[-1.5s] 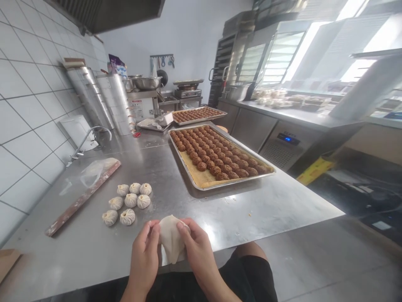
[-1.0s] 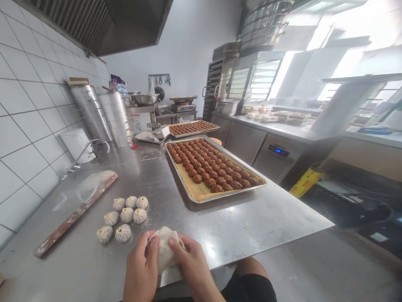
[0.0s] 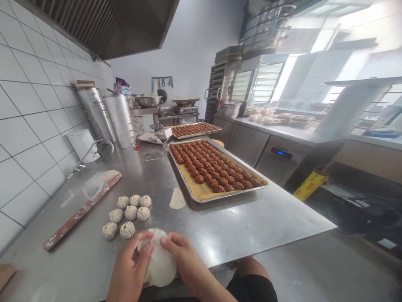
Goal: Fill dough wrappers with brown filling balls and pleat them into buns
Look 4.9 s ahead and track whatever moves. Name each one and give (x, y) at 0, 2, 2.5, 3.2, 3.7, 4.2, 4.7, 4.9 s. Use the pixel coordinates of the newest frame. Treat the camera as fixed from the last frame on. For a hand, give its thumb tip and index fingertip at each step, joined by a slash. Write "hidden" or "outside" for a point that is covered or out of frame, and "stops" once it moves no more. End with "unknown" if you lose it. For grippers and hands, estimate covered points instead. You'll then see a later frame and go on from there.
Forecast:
white dough wrapper: (159, 260) hidden (174, 245) (170, 245) (170, 246) (170, 250) stops
brown filling ball: (200, 179) (212, 179) (179, 207) (166, 232) (168, 237) stops
left hand: (154, 243)/(153, 233) (213, 187)/(213, 178) (182, 212)/(177, 197) (166, 237)/(167, 222) (160, 225)/(166, 220) (167, 229)/(169, 232) (164, 225)/(168, 228) (164, 224)/(166, 231)

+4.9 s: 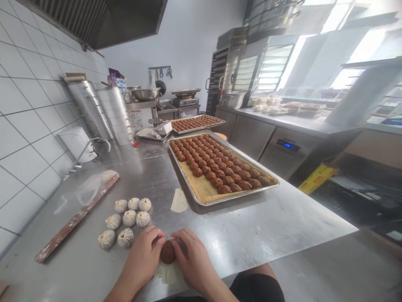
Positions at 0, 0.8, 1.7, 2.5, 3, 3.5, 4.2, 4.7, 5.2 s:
white dough wrapper: (168, 268) (169, 268) (169, 270) (167, 273) (171, 274) (174, 272) (174, 272) (176, 269) (177, 263)
brown filling ball: (168, 252) (168, 254) (168, 258) (167, 259) (169, 259) (171, 260) (172, 262) (173, 261) (174, 258)
left hand: (164, 236)/(166, 244) (164, 246)/(167, 246) (164, 248)/(170, 242) (163, 250)/(170, 245) (164, 250)/(170, 253) (167, 250)/(173, 253) (169, 254)/(177, 248) (168, 253)/(173, 256) (169, 252)/(175, 253)
right hand: (176, 242)/(172, 240) (175, 240)/(172, 246) (174, 244)/(168, 253) (173, 249)/(166, 251) (174, 246)/(170, 250) (175, 249)/(172, 252) (179, 253)/(171, 254) (178, 254)/(174, 255) (180, 249)/(176, 256)

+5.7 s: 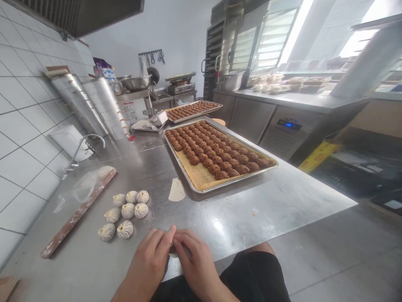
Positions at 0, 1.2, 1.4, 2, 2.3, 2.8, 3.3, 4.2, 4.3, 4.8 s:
white dough wrapper: (172, 252) (173, 251) (176, 249) (180, 265) (181, 268) (182, 265) (180, 267) (177, 263) (176, 262) (140, 225)
left hand: (167, 242)/(175, 236) (170, 244)/(177, 235) (170, 244)/(175, 247) (169, 268)/(181, 260) (168, 272)/(180, 264) (168, 281)/(181, 267) (165, 285)/(178, 273) (164, 291)/(177, 277) (161, 282)/(170, 261) (136, 236)/(133, 222)
right hand: (176, 239)/(169, 242) (176, 240)/(171, 246) (183, 237)/(174, 236) (177, 235)/(171, 254) (175, 242)/(170, 257) (176, 244)/(167, 254) (174, 247)/(168, 256) (171, 238)/(170, 271) (170, 235)/(163, 263) (172, 199)/(172, 188)

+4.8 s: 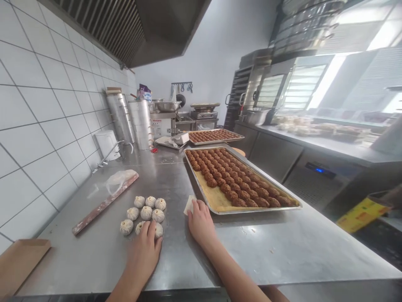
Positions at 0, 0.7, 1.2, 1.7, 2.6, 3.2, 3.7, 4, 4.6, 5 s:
white dough wrapper: (190, 205) (183, 231) (190, 281) (197, 282) (195, 263) (194, 245) (191, 267) (190, 264) (187, 270) (186, 274)
brown filling ball: (212, 183) (212, 183) (212, 183) (212, 183) (212, 183) (219, 186) (183, 237) (184, 256) (185, 257) (185, 260)
left hand: (157, 236)/(156, 222) (170, 245)/(163, 220) (187, 267)/(188, 280) (185, 267)/(188, 259) (195, 258)/(199, 243) (231, 189)/(225, 183) (191, 241)/(192, 222) (184, 260)/(187, 245) (182, 239)/(185, 235) (182, 247)/(184, 252)
right hand: (191, 212)/(191, 203) (185, 218)/(178, 213) (190, 277)/(186, 275) (201, 252)/(197, 257) (202, 247)/(196, 233) (209, 258)/(200, 241) (199, 245)/(192, 234) (196, 242)/(191, 233) (191, 238)/(184, 231) (191, 247)/(189, 250)

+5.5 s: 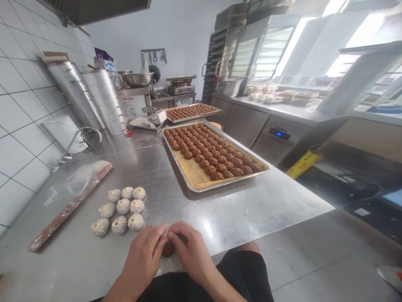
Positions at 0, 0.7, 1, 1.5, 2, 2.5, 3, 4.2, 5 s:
white dough wrapper: (168, 261) (169, 262) (170, 263) (170, 264) (174, 262) (176, 263) (176, 261) (175, 259) (175, 256)
left hand: (164, 239)/(169, 232) (165, 241)/(171, 236) (164, 241)/(171, 236) (165, 243)/(171, 241) (166, 242)/(171, 244) (168, 243)/(174, 245) (170, 242)/(174, 244) (167, 245)/(171, 250) (170, 246)/(174, 251)
right hand: (172, 233)/(168, 241) (174, 235)/(169, 243) (175, 235)/(170, 244) (176, 239)/(169, 240) (178, 236)/(173, 244) (179, 237)/(174, 244) (179, 237)/(174, 246) (178, 242)/(172, 247) (180, 242)/(176, 250)

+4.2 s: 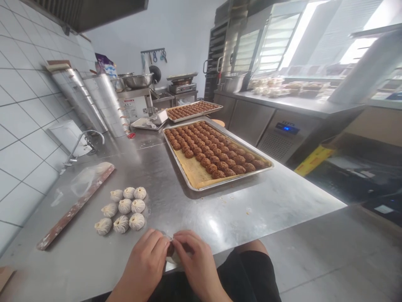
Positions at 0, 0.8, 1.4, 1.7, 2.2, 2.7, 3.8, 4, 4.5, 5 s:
white dough wrapper: (172, 258) (173, 254) (176, 254) (173, 253) (173, 248) (173, 250) (182, 267) (181, 269) stops
left hand: (164, 244)/(169, 249) (167, 245)/(171, 250) (167, 246)/(172, 250) (166, 245)/(169, 255) (167, 245)/(170, 251) (169, 245)/(174, 246) (171, 265)/(183, 256) (169, 265)/(182, 263) (169, 272)/(183, 261) (164, 274)/(178, 266)
right hand: (175, 241)/(170, 246) (177, 241)/(173, 249) (179, 258)/(172, 242) (177, 244)/(172, 246) (177, 241)/(172, 245) (176, 240)/(171, 246) (177, 236)/(170, 253) (177, 238)/(171, 253) (178, 240)/(167, 252) (176, 241)/(166, 252)

